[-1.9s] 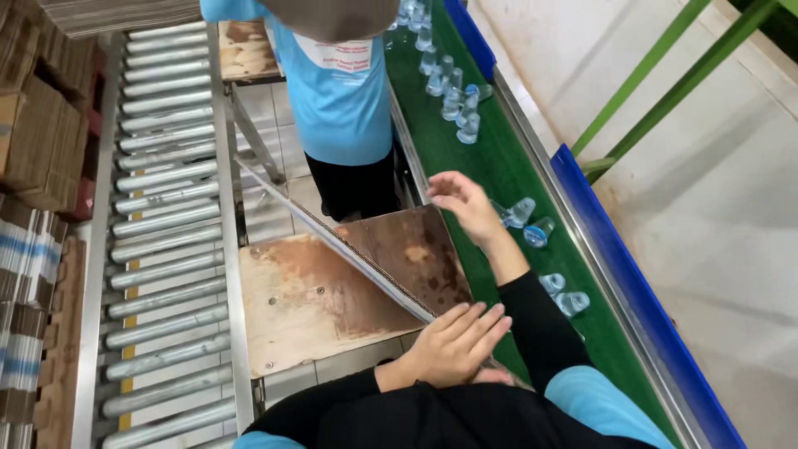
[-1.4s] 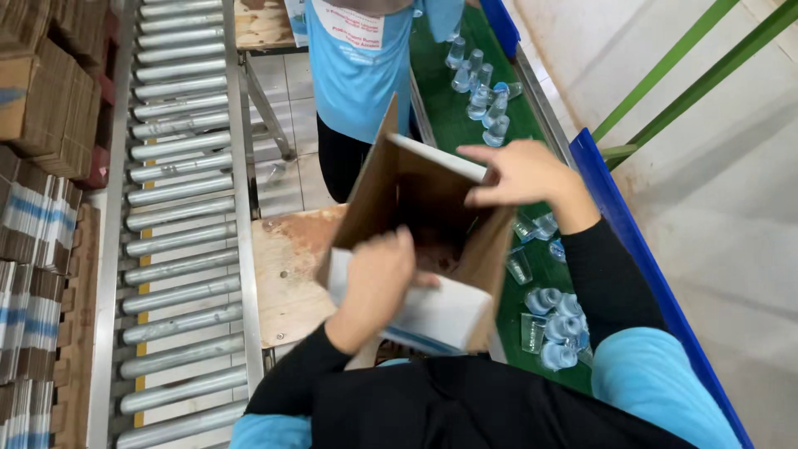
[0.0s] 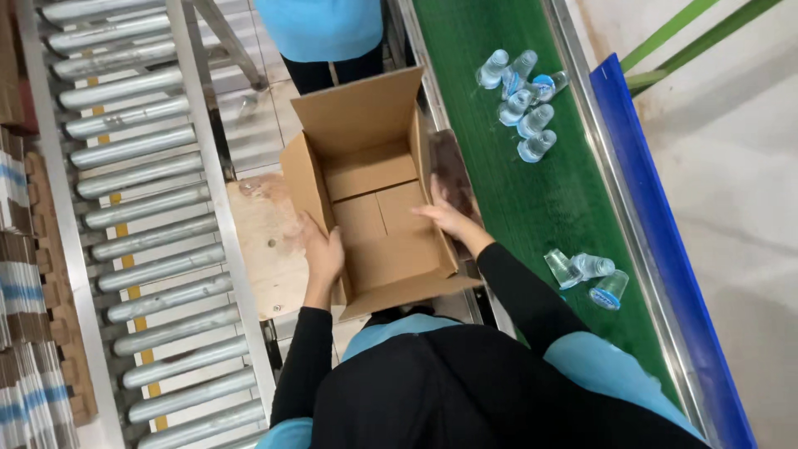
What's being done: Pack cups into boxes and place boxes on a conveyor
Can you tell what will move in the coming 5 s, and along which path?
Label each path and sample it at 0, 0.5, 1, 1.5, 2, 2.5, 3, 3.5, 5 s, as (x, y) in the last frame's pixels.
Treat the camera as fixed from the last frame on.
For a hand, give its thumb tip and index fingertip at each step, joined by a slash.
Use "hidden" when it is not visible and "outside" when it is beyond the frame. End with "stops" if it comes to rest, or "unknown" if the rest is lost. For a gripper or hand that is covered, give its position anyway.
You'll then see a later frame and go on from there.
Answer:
brown cardboard box: (374, 202) (392, 194) (371, 175) stops
bunch of sealed water cups: hidden (602, 325) (602, 325) (554, 286) (580, 239) (347, 140) (355, 151) (343, 157) (343, 157)
bunch of sealed water cups: hidden (625, 366) (569, 370) (617, 344) (601, 253) (395, 179) (401, 174) (392, 185) (392, 185)
bunch of sealed water cups: hidden hidden hidden hidden hidden hidden (573, 249) (596, 292) (330, 177)
bunch of sealed water cups: hidden hidden hidden hidden hidden hidden (607, 291) (618, 337) (375, 212)
left hand: (341, 233)/(299, 215) (338, 222)/(309, 203) (588, 337)/(583, 314) (560, 297)/(559, 278) (589, 261)/(583, 232) (372, 144)/(347, 136) (386, 169)/(370, 158) (566, 311)/(580, 281) (355, 190)/(338, 189)
right hand: (417, 209)/(436, 171) (417, 318)/(408, 307) (549, 386)/(569, 369) (611, 335)/(625, 343) (594, 258)/(611, 245) (390, 169)/(378, 152) (401, 216)/(396, 184) (584, 330)/(599, 326) (371, 207)/(361, 197)

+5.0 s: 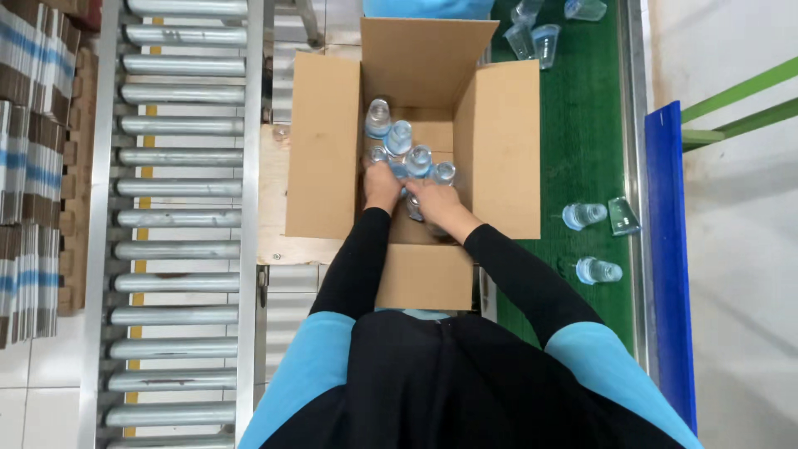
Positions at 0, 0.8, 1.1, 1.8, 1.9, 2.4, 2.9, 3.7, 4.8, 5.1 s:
bunch of sealed water cups: (384, 162) (402, 194) (402, 194) (402, 194) (402, 194) (402, 194) (402, 194) (402, 194) hidden hidden
bunch of sealed water cups: (421, 210) (442, 238) (442, 238) (442, 238) (442, 238) (442, 238) (442, 238) (442, 238) hidden hidden
bunch of sealed water cups: (591, 243) (591, 243) (607, 352) (566, 157) (502, 124) (435, 150) (447, 156) (447, 156) hidden hidden
bunch of sealed water cups: hidden hidden hidden hidden hidden (565, 210) (548, 248) (397, 223) (423, 240) (423, 240)
bunch of sealed water cups: hidden hidden hidden hidden hidden hidden hidden hidden (561, 371) (592, 359)
left hand: (403, 181)/(387, 176) (476, 263)/(451, 268) (447, 278)/(438, 273) (450, 295)/(432, 278) (451, 295)/(433, 279) (445, 279)/(433, 259) (395, 221)/(386, 213) (352, 221)/(372, 203) (570, 315)/(570, 293) (580, 315)/(568, 289)
right hand: (417, 203)/(410, 190) (538, 269)/(541, 263) (601, 348)/(641, 351) (568, 175)/(597, 148) (509, 140)/(526, 111) (442, 161)/(440, 131) (530, 263)/(547, 253) (380, 238)/(382, 230) (557, 385)/(578, 373) (602, 374)/(601, 366)

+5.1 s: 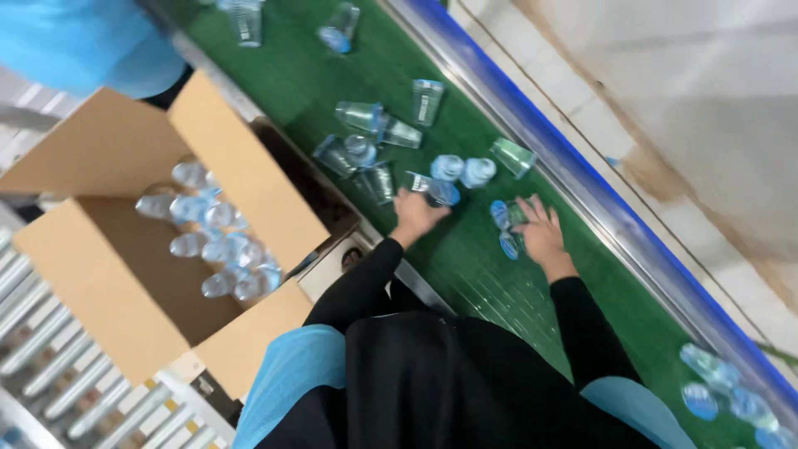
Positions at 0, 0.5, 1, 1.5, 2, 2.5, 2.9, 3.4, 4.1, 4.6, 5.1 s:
bunch of sealed water cups: (431, 188) (145, 180) (190, 187) (182, 191) hidden hidden hidden hidden hidden hidden hidden
bunch of sealed water cups: (509, 227) (360, 163) (207, 171) (215, 180) hidden hidden hidden hidden hidden hidden hidden
bunch of sealed water cups: hidden hidden hidden (421, 240) (441, 258) (396, 259) (178, 209) (193, 225) (179, 231) (179, 231) hidden
bunch of sealed water cups: hidden hidden hidden (462, 256) (499, 248) (458, 162) (180, 235) (241, 258) hidden hidden hidden
bunch of sealed water cups: hidden hidden hidden hidden hidden hidden hidden (347, 202) (444, 208) (479, 202) (111, 333)
bunch of sealed water cups: hidden hidden hidden hidden hidden hidden hidden (385, 254) (511, 259) (538, 240) (258, 260)
left hand: (448, 212)/(429, 195) (210, 192)/(142, 185) (236, 206)/(203, 195) (423, 232)/(423, 223) (452, 254)/(440, 257) (397, 294)/(391, 271) (223, 235)/(178, 226) (212, 253)/(195, 238) (428, 204)/(436, 216) (498, 229)/(478, 205) (160, 367)/(132, 347)
right hand: (520, 236)/(517, 228) (350, 236)/(349, 171) (235, 218)/(203, 170) (439, 270)/(489, 246) (498, 279)/(499, 254) (452, 204)/(466, 177) (190, 266)/(197, 225) (266, 288)/(273, 256) (505, 254)/(510, 254) (574, 243)/(545, 235) (280, 304)/(261, 256)

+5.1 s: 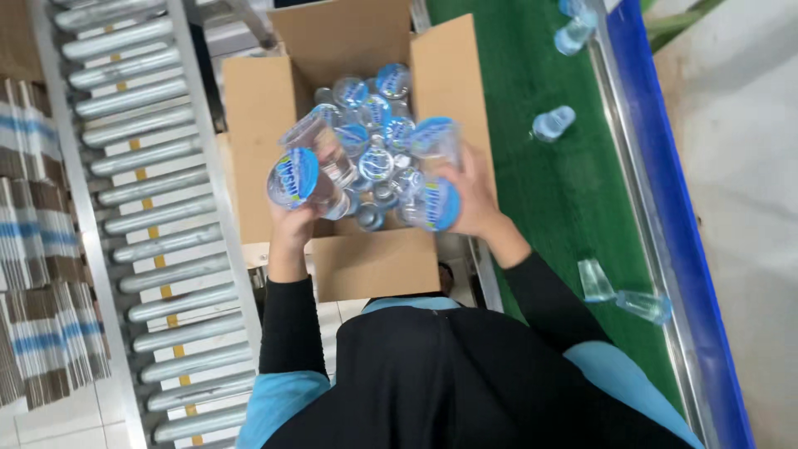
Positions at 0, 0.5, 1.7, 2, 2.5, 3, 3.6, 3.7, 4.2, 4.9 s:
bunch of sealed water cups: (309, 165) (260, 160) hidden hidden hidden hidden hidden hidden hidden hidden
bunch of sealed water cups: (431, 175) (353, 168) hidden hidden hidden hidden hidden hidden hidden hidden
bunch of sealed water cups: hidden hidden (683, 271) (683, 271) (683, 214) (402, 127) (348, 98) (352, 97) (367, 97) (361, 104)
bunch of sealed water cups: hidden hidden (687, 417) (654, 420) (618, 348) (542, 166) (389, 92) (397, 79) (402, 107) (402, 107)
left hand: (325, 212)/(316, 185) (300, 180)/(225, 139) (598, 304)/(613, 301) (568, 270)/(568, 238) (612, 223)/(610, 208) (399, 155)/(384, 138) (375, 121)/(363, 100) (380, 132)/(370, 103) (403, 133)/(378, 108) (539, 274)/(532, 256)
right hand: (422, 220)/(435, 173) (347, 208)/(344, 173) (653, 414)/(685, 408) (652, 412)/(671, 414) (606, 349)/(630, 333) (542, 172)/(570, 132) (394, 91)/(397, 57) (398, 95)/(399, 57) (495, 172)/(495, 161) (585, 268)/(609, 261)

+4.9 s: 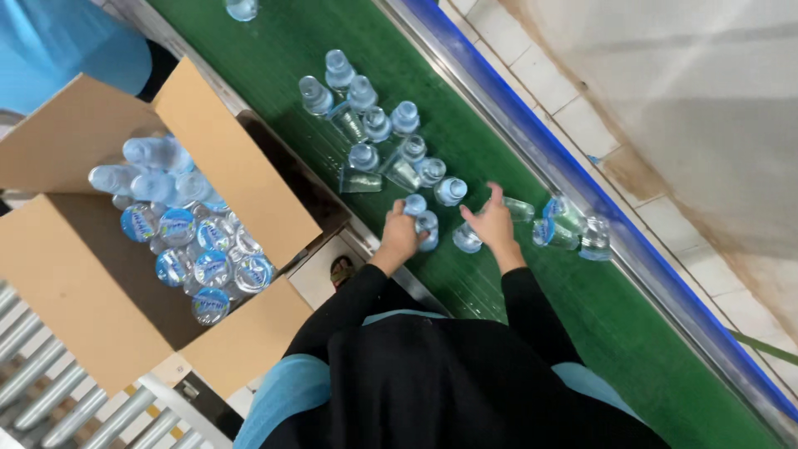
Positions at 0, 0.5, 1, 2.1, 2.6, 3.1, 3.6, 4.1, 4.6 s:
bunch of sealed water cups: (420, 221) (168, 268) (139, 235) (135, 225) (135, 225) hidden hidden hidden hidden
bunch of sealed water cups: (468, 233) (422, 159) (219, 233) (206, 220) hidden hidden hidden hidden hidden
bunch of sealed water cups: hidden hidden hidden (438, 222) (275, 266) (224, 306) (236, 293) (200, 301) (200, 301)
bunch of sealed water cups: hidden hidden hidden (486, 248) (414, 273) (245, 295) (271, 262) (249, 267) (249, 267)
left hand: (429, 234)/(417, 220) (203, 282)/(189, 271) (190, 240)/(158, 230) (447, 249)/(446, 223) (292, 300)/(270, 277) (183, 329)/(156, 287) (223, 324)/(211, 300) (449, 214)/(462, 192) (414, 153)/(418, 167)
right hand: (463, 208)/(483, 189) (418, 159)/(433, 130) (215, 259)/(194, 233) (490, 245)/(495, 225) (410, 271)/(387, 250) (199, 337)/(160, 316) (251, 284)/(244, 261) (466, 218)/(483, 186) (550, 202)/(515, 204)

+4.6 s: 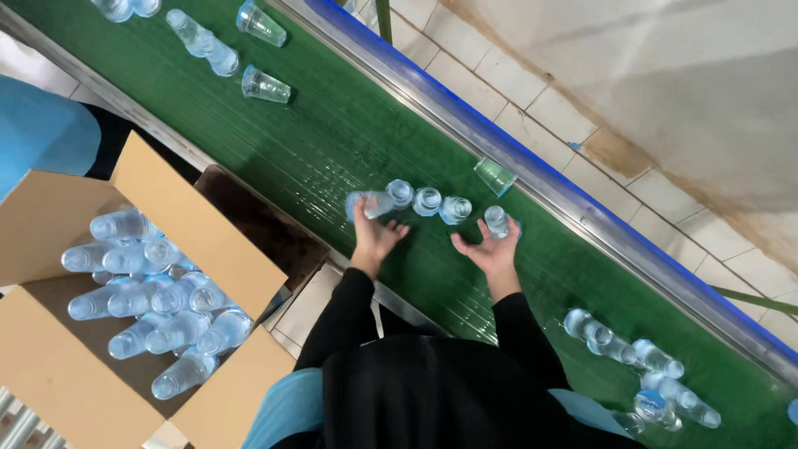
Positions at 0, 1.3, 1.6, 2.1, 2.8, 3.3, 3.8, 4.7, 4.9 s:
bunch of sealed water cups: (374, 202) (91, 298) (72, 282) (68, 283) (68, 283) (68, 283) hidden hidden hidden
bunch of sealed water cups: (496, 222) (19, 273) (133, 241) (108, 234) (108, 234) (108, 234) hidden hidden hidden
bunch of sealed water cups: hidden hidden hidden (340, 152) (380, 195) (168, 289) (141, 300) (108, 318) (108, 318)
bunch of sealed water cups: hidden hidden (447, 344) (563, 288) (553, 264) (442, 159) (154, 261) (159, 269) (159, 269)
bunch of sealed water cups: hidden hidden hidden hidden hidden hidden hidden (395, 195) (412, 196)
bunch of sealed water cups: hidden hidden hidden hidden hidden hidden hidden (500, 261) (503, 238)
left hand: (368, 192)/(379, 201) (157, 307)/(108, 315) (174, 281)/(82, 256) (344, 200)/(321, 171) (375, 217)/(398, 194) (203, 337)/(151, 287) (178, 323)/(127, 311) (377, 171)/(398, 192) (410, 182)/(415, 197)
right hand: (510, 215)/(481, 220) (4, 311)/outside (152, 277)/(154, 266) (533, 272)/(576, 259) (538, 273)/(563, 268) (430, 174)/(452, 158) (199, 290)/(156, 268) (491, 275)/(509, 259) (500, 232)/(497, 240)

